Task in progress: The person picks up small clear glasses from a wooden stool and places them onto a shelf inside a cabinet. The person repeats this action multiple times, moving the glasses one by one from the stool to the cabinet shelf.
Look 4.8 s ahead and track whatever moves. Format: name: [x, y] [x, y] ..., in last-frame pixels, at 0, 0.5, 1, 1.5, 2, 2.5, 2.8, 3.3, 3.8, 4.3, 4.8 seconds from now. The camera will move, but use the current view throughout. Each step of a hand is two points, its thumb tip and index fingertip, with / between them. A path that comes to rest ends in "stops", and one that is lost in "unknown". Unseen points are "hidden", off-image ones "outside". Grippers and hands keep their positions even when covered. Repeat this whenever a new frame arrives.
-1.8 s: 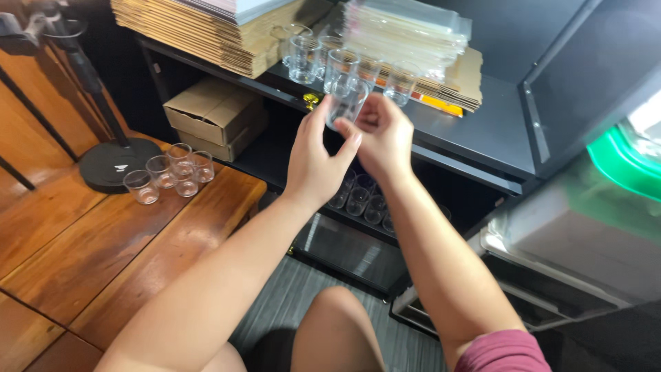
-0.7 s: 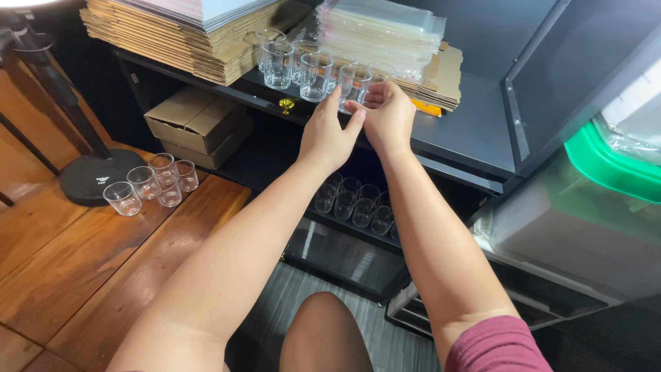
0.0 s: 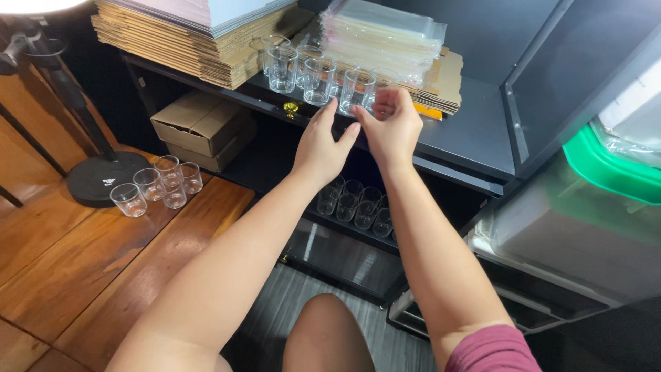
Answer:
left hand: [358, 125]/[334, 100] [264, 221]/[252, 196] [177, 274]/[171, 264] [178, 280]/[175, 276] [186, 285]/[186, 282] [185, 284]/[184, 278] [187, 285]/[187, 280] stops
right hand: [353, 108]/[380, 95] [258, 206]/[260, 193] [186, 283]/[184, 268] [185, 289]/[180, 269] [188, 293]/[178, 275] [190, 294]/[180, 274] [190, 295]/[180, 276] stops

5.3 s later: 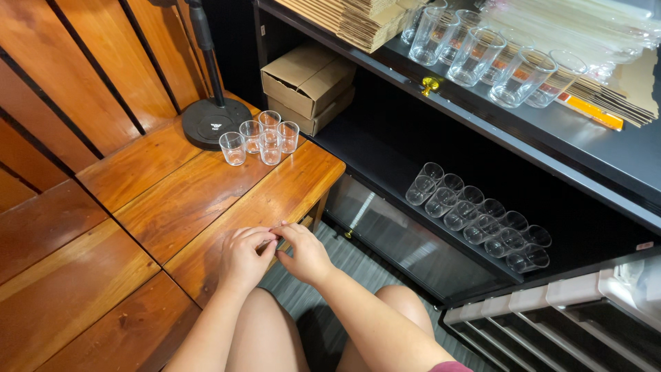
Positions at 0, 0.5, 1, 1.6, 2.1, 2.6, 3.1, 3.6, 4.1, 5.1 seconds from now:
small clear glass: [270, 147] [270, 147] [270, 147] [270, 144] [281, 158] [338, 149] [554, 127] [621, 113] [611, 102] [610, 109]
left hand: [275, 241]/[276, 239] [276, 242]/[276, 239] [273, 177]/[265, 169] [278, 164]/[262, 146] [280, 184]/[271, 159] [332, 183]/[319, 148] [516, 169]/[517, 121] [588, 143]/[589, 103] [585, 141]/[579, 97] [527, 193]/[537, 144]
right hand: [277, 254]/[272, 235] [281, 250]/[273, 236] [286, 182]/[288, 171] [275, 164]/[284, 147] [279, 173]/[293, 157] [327, 166]/[348, 145] [523, 144]/[565, 123] [593, 127]/[633, 115] [583, 118]/[615, 105] [556, 157]/[596, 138]

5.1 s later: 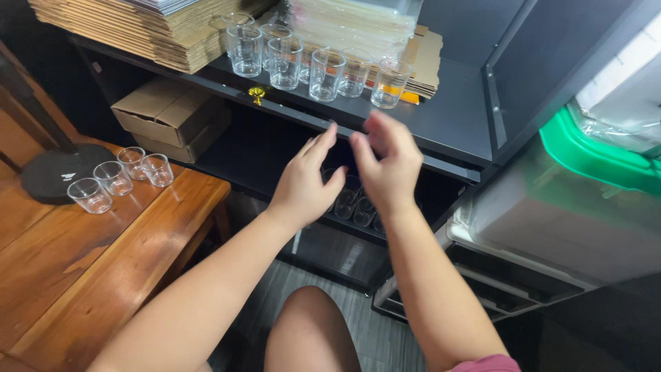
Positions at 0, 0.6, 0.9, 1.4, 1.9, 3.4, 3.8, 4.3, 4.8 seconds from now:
left hand: [341, 168]/[336, 126] [183, 267]/[185, 251] [132, 283]/[138, 278] [144, 285]/[142, 282] [149, 286]/[146, 283] [159, 287]/[156, 278] stops
right hand: [354, 134]/[374, 112] [209, 264]/[202, 252] [164, 302]/[160, 277] [151, 302]/[146, 276] [166, 306]/[154, 279] [167, 309]/[155, 279] stops

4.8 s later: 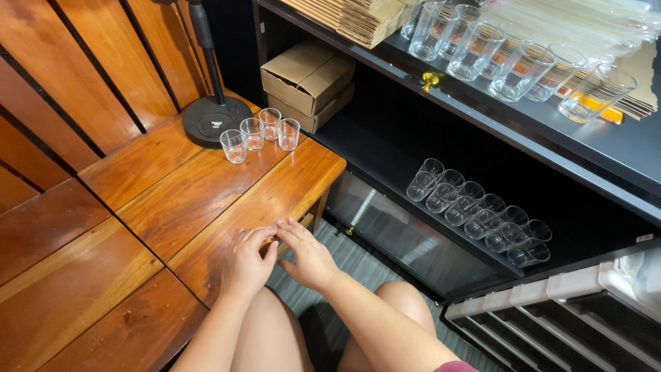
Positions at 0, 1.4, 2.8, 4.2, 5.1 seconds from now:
small clear glass: [233, 146] [240, 145] [467, 159] [646, 116] [653, 120]
left hand: [279, 243]/[277, 233] [238, 161]/[229, 139] [447, 198]/[446, 158] [620, 152]/[623, 110] [597, 183]/[619, 136]
right hand: [282, 265]/[276, 234] [243, 176]/[257, 145] [438, 178]/[474, 150] [620, 131]/outside [660, 162]/outside

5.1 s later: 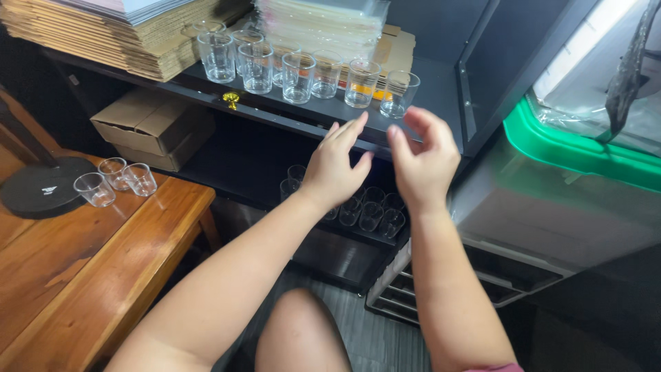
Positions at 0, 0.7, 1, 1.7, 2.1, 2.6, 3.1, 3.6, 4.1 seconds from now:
left hand: [368, 153]/[368, 113] [214, 253]/[210, 237] [135, 276]/[128, 266] [138, 292]/[133, 285] [147, 295]/[142, 278] [146, 294]/[147, 277] stops
right hand: [394, 127]/[412, 110] [234, 247]/[233, 237] [194, 268]/[192, 259] [148, 307]/[137, 283] [156, 309]/[140, 284] stops

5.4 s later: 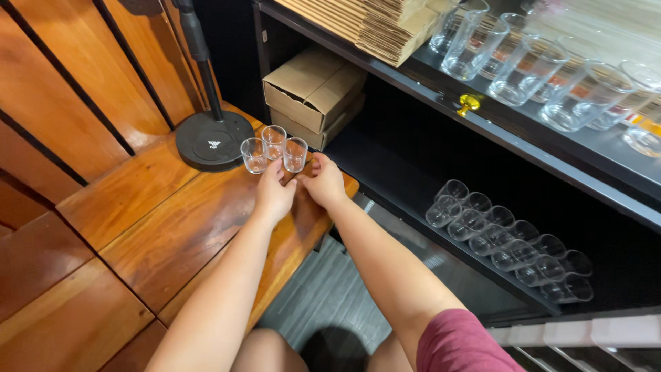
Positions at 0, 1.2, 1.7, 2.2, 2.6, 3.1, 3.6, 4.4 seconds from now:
small clear glass: [294, 155] [510, 182] outside [655, 135] [660, 135] outside stops
left hand: [296, 181]/[279, 159] [481, 237]/[475, 179] [623, 205]/[632, 147] [620, 189]/[621, 131] [621, 194]/[625, 133] [602, 211]/[620, 156] [429, 285]/[434, 250] [280, 303]/[284, 291]
right hand: [299, 179]/[314, 157] [475, 199]/[518, 161] [646, 168]/outside [630, 149]/outside [636, 150]/outside outside [443, 267]/[451, 258] [296, 326]/[279, 305]

